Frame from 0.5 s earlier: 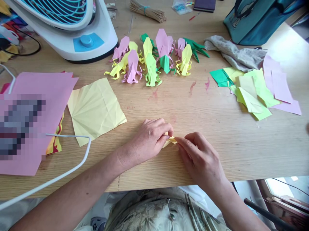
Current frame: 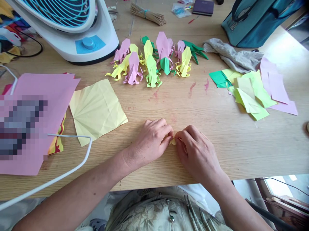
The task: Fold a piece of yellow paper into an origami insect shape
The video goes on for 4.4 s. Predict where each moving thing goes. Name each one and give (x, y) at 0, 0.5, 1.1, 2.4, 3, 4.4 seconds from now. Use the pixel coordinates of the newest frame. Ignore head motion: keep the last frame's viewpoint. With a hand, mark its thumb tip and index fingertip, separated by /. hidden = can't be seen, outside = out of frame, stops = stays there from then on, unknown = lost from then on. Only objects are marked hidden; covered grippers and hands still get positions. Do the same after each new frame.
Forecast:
right hand: (179, 138)/(177, 143) (181, 142)/(175, 141) (182, 144)/(176, 134) (176, 139)/(176, 138) (173, 141)/(175, 144) (180, 144)/(174, 139)

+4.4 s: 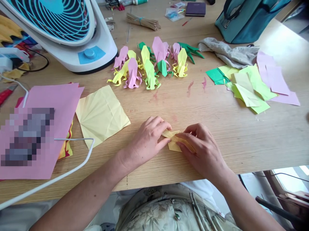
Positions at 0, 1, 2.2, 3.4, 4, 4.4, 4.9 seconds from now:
left hand: (169, 138)/(172, 133) (165, 136)/(168, 140) (162, 133)/(163, 137) (162, 133)/(163, 136) (165, 131)/(165, 132) stops
right hand: (182, 141)/(176, 137) (180, 145)/(175, 149) (181, 150)/(172, 142) (180, 150)/(168, 137) (179, 150)/(169, 139) (182, 153)/(169, 141) (181, 152)/(170, 141)

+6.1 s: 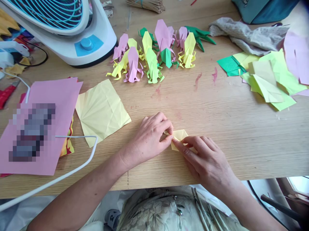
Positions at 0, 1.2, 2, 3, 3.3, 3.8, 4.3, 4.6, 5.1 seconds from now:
small folded yellow origami paper: (179, 138) (178, 139) (177, 139) (177, 146) (170, 139) (165, 130) (163, 128) (162, 131) (162, 135)
left hand: (169, 135)/(170, 135) (166, 130)/(171, 133) (168, 130)/(171, 132) (166, 134)/(165, 115) (178, 125)/(166, 127) (171, 124)/(168, 125) (167, 118)/(163, 119) (165, 118)/(158, 124) (165, 116)/(155, 125)
right hand: (185, 153)/(174, 142) (186, 151)/(175, 137) (185, 150)/(174, 137) (179, 138)/(179, 132) (175, 138)/(178, 130) (165, 118)/(172, 121) (158, 130)/(168, 127) (155, 133)/(169, 133) (153, 135)/(163, 136)

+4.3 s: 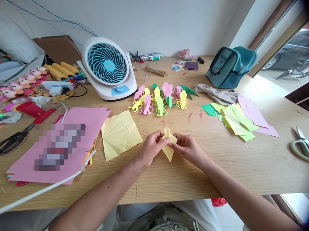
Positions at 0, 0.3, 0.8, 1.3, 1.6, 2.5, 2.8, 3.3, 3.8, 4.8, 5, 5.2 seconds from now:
left hand: (172, 138)/(169, 140) (171, 139)/(166, 143) (171, 137)/(164, 143) (169, 135)/(161, 144) (171, 135)/(162, 144) (171, 136)/(163, 142) (169, 134)/(163, 142) (165, 131)/(169, 137) (168, 135)/(166, 138) (173, 140)/(169, 138) (173, 139)/(168, 140) (170, 137)/(165, 137)
right hand: (167, 145)/(172, 146) (164, 148)/(173, 150) (164, 148)/(169, 152) (165, 149)/(168, 150) (164, 150)/(168, 149) (166, 153)/(167, 152) (166, 155)/(165, 152) (170, 144)/(168, 146) (183, 132)/(172, 139) (171, 141)/(172, 143) (170, 142)/(171, 145) (172, 139)/(170, 139)

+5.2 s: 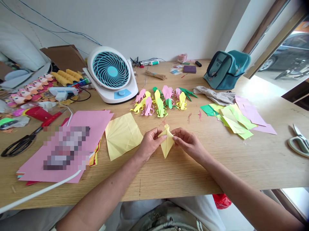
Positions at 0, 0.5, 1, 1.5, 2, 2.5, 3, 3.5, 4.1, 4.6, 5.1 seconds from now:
small folded yellow origami paper: (167, 142) (166, 141) (164, 141) (167, 138) (167, 139) (171, 149) (171, 150) (171, 147) stops
left hand: (170, 135)/(166, 136) (168, 134)/(165, 136) (165, 131)/(168, 129) (163, 139)/(169, 124) (173, 141)/(170, 129) (167, 143)/(169, 144) (165, 145)/(169, 146) (165, 143)/(164, 145) stops
right hand: (173, 137)/(170, 138) (173, 138)/(169, 134) (172, 143)/(168, 136) (175, 139)/(170, 132) (174, 144)/(169, 134) (177, 147)/(170, 143) (178, 146)/(172, 147) (177, 141)/(178, 143) (178, 142)/(177, 142) (177, 141)/(177, 135) (177, 141)/(174, 140)

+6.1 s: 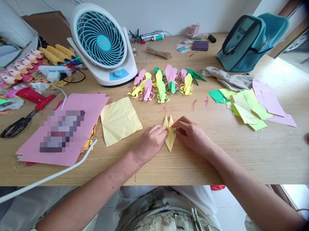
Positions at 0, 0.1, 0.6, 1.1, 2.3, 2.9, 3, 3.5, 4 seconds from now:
small folded yellow origami paper: (169, 134) (170, 134) (171, 134) (170, 133) (167, 138) (168, 138) (168, 138) (168, 139) (167, 142)
left hand: (166, 136)/(170, 134) (166, 137)/(170, 132) (171, 150)/(174, 133) (172, 156)/(173, 135) (166, 168)/(171, 144) (171, 168)/(171, 146) (170, 168)/(171, 145) (171, 168)/(172, 143) (170, 167)/(167, 140)
right hand: (177, 131)/(172, 130) (177, 131)/(172, 130) (176, 131)/(170, 130) (176, 132)/(167, 128) (178, 144)/(167, 133) (178, 143)/(167, 133) (178, 142)/(167, 133) (175, 142)/(163, 132) unknown

